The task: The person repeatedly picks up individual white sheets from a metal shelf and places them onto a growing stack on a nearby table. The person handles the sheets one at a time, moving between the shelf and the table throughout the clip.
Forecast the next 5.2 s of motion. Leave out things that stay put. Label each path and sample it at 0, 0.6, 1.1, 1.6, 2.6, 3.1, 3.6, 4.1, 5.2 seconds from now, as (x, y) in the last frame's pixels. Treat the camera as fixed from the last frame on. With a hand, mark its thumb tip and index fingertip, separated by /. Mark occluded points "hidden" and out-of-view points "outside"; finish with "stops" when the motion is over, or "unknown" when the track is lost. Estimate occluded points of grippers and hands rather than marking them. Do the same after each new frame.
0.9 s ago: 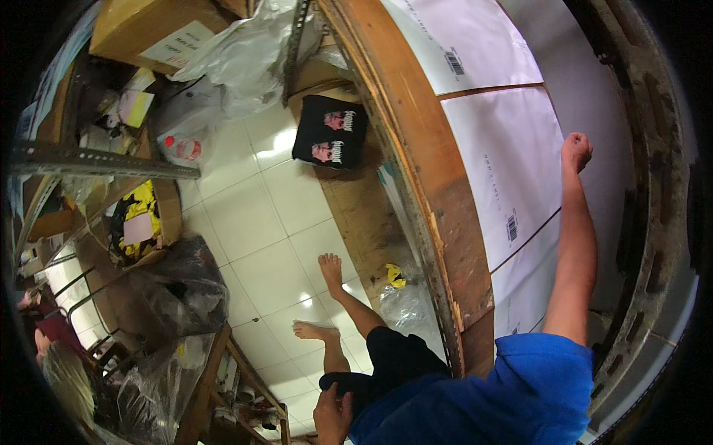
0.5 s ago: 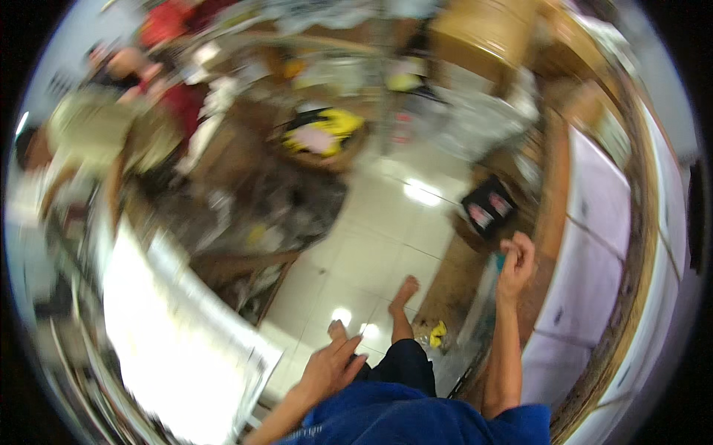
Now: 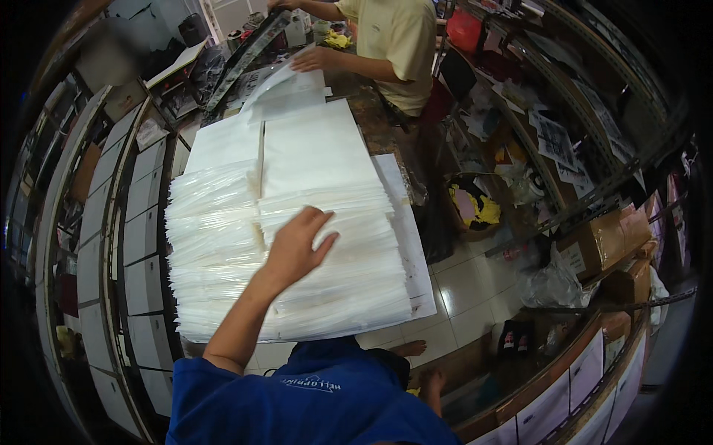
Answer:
white sheet with barcode: (285, 91) (297, 137) (321, 154) (428, 278) outside outside outside stops
left hand: (333, 235)/(331, 215) (280, 173)/(283, 167) (299, 143)/(300, 141) (407, 350)/(422, 344) (373, 385)/(375, 380) (375, 386)/(377, 382) (381, 386)/(384, 381) (372, 347)/(382, 335) (215, 216)/(218, 206)
right hand: (440, 367)/(435, 370) (437, 381)/(438, 380) (435, 347)/(436, 342) (428, 338)/(431, 324) outside outside outside (455, 374)/(454, 370) (388, 373)/(388, 369)

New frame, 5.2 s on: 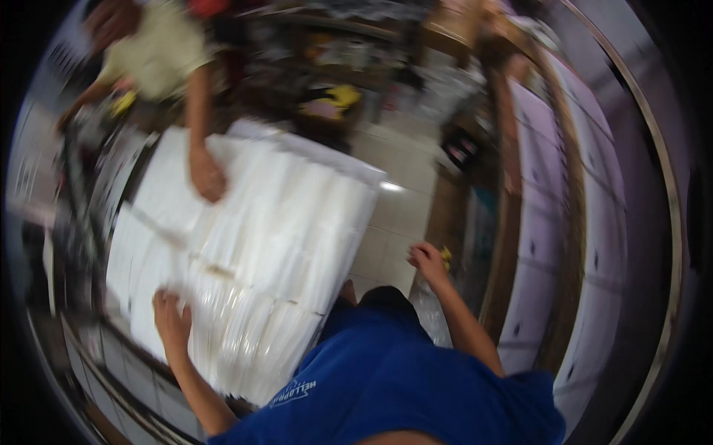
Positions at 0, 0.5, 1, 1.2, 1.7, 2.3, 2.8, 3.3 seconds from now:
white sheet with barcode: (147, 273) (182, 285) (397, 288) (459, 296) (515, 320) (534, 324) (527, 301) (527, 301)
left hand: (183, 309)/(175, 300) (234, 313)/(235, 306) (422, 361)/(428, 347) (406, 353)/(407, 346) (377, 373)/(378, 376) (377, 373)/(377, 375) (381, 370)/(381, 372) (452, 357)/(457, 349)
right hand: (414, 249)/(410, 248) (331, 321)/(315, 294) (473, 312)/(469, 305) (520, 325)/(520, 319) (565, 318)/(565, 317) (578, 317)/(578, 317) (564, 296)/(565, 293) (373, 348)/(363, 350)

